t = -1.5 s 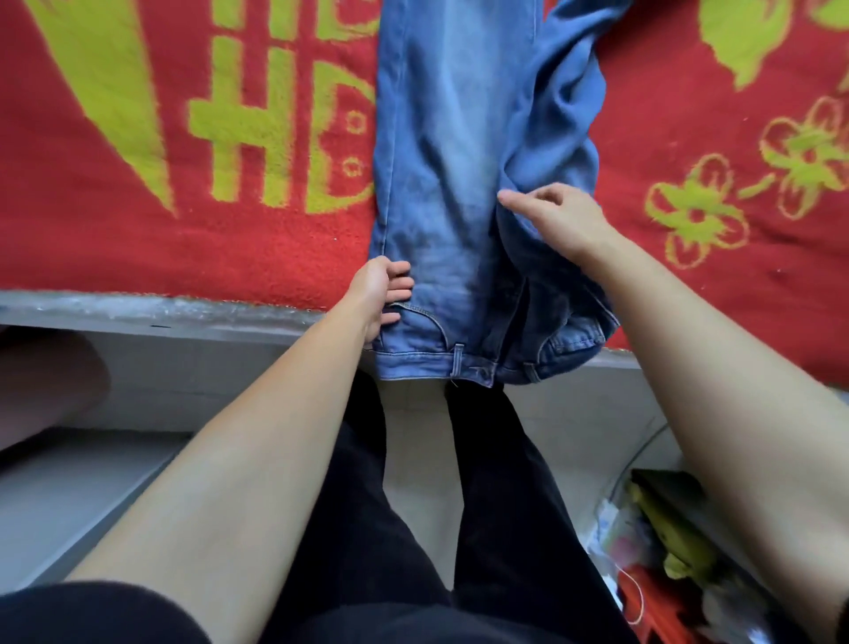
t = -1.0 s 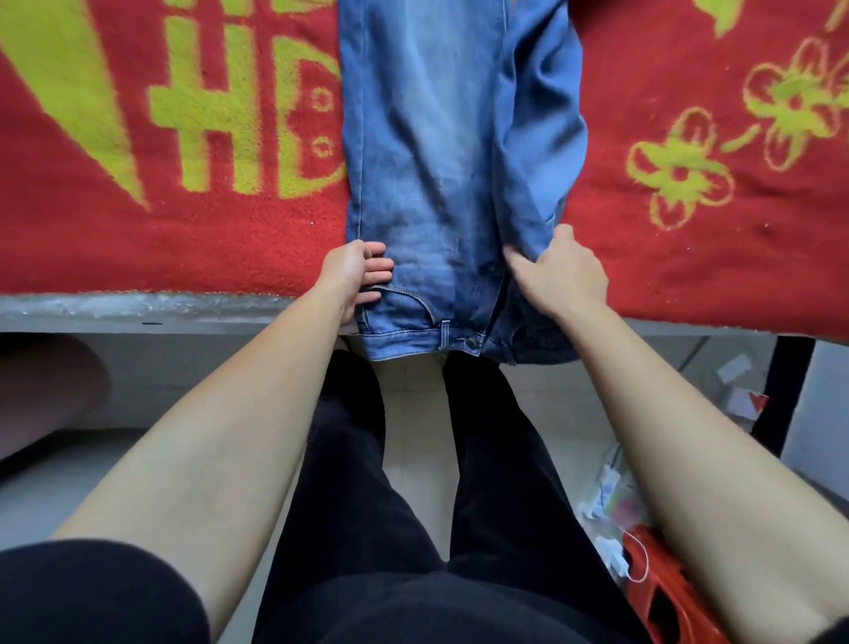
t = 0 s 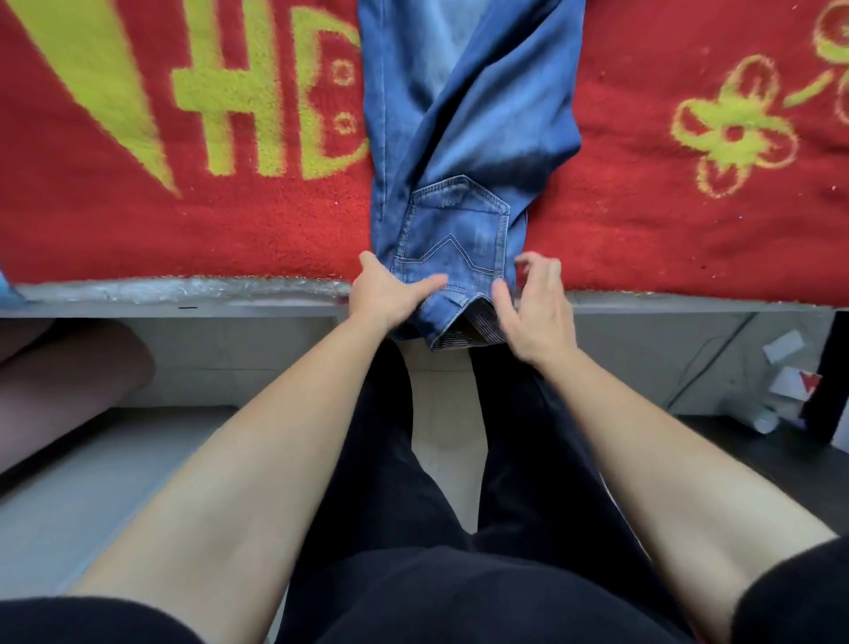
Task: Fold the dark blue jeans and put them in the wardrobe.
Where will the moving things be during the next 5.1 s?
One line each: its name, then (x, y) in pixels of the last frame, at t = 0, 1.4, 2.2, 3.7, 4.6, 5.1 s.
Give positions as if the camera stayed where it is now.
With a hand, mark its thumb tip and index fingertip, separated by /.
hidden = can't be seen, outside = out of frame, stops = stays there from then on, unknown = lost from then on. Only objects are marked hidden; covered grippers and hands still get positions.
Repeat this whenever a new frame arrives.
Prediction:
dark blue jeans: (464, 133) (475, 74) outside outside outside outside
left hand: (439, 273)/(380, 267) (405, 211)/(393, 192) outside outside outside outside
right hand: (497, 285)/(518, 264) (555, 218)/(566, 206) outside outside unknown

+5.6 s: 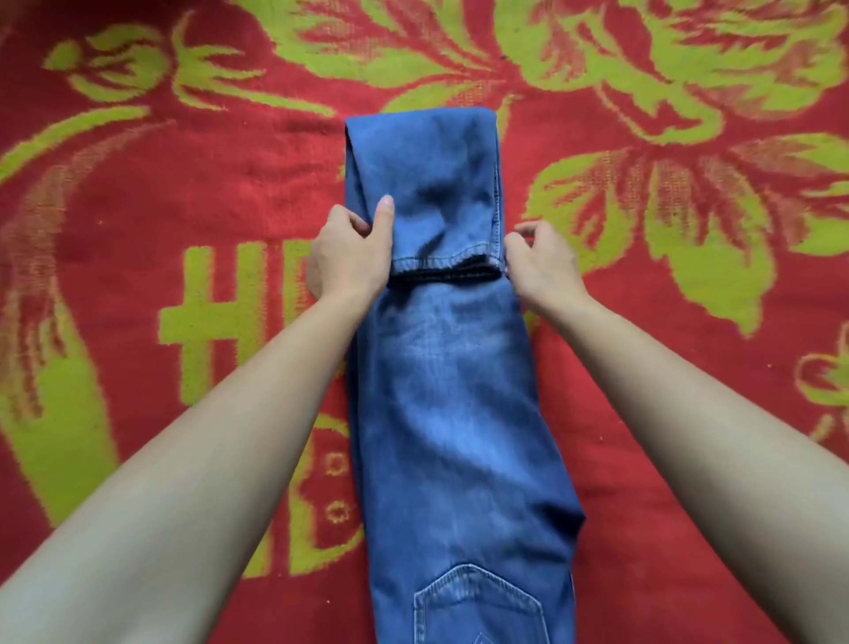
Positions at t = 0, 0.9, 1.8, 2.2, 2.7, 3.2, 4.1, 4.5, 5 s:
dark blue jeans: (451, 372) (447, 393) (464, 359) (483, 442) (475, 484) (471, 470) (505, 507) (490, 505) (485, 480)
left hand: (381, 196)/(367, 238) (376, 280)/(367, 325) (403, 197)/(389, 161) (390, 287)/(394, 278) (393, 409)/(380, 370) (426, 386)/(347, 348) (433, 490)/(410, 421) (368, 592)/(403, 545) (460, 557)/(455, 494)
right hand: (509, 245)/(500, 247) (495, 300)/(498, 300) (493, 190)/(495, 151) (569, 259)/(567, 238) (552, 411)/(558, 365) (521, 357)/(571, 324) (603, 488)/(640, 433) (618, 627)/(574, 560) (524, 583)/(529, 519)

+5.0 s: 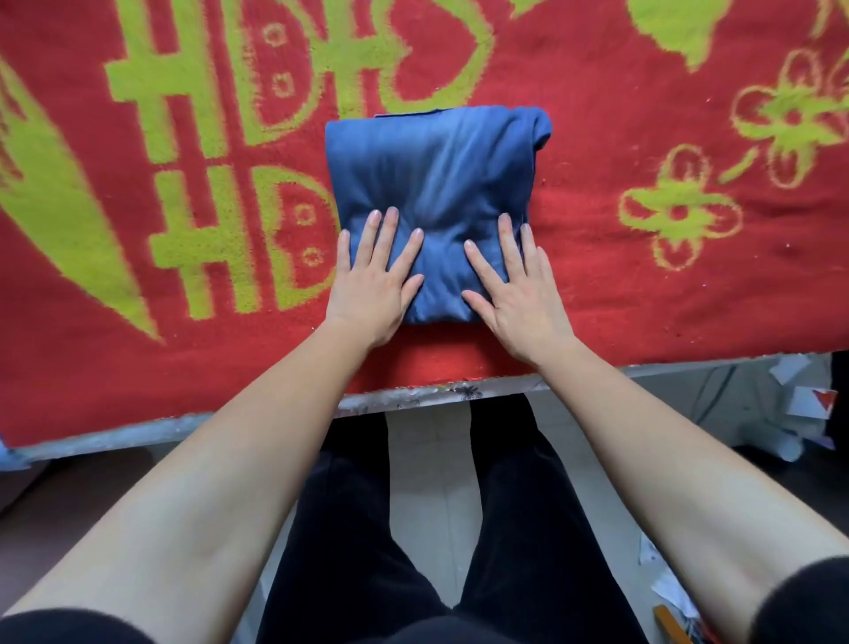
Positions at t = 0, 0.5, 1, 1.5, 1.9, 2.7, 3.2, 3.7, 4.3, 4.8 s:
dark blue jeans: (435, 210) (434, 205) (441, 181) (454, 129) outside hidden hidden hidden hidden hidden
left hand: (416, 276)/(411, 230) (399, 286)/(417, 250) (404, 259)/(422, 208) (387, 187)/(403, 88) (197, 207)/outside unknown
right hand: (469, 292)/(474, 243) (497, 306)/(478, 256) (474, 268)/(482, 204) (509, 187)/(495, 119) (529, 65)/outside unknown

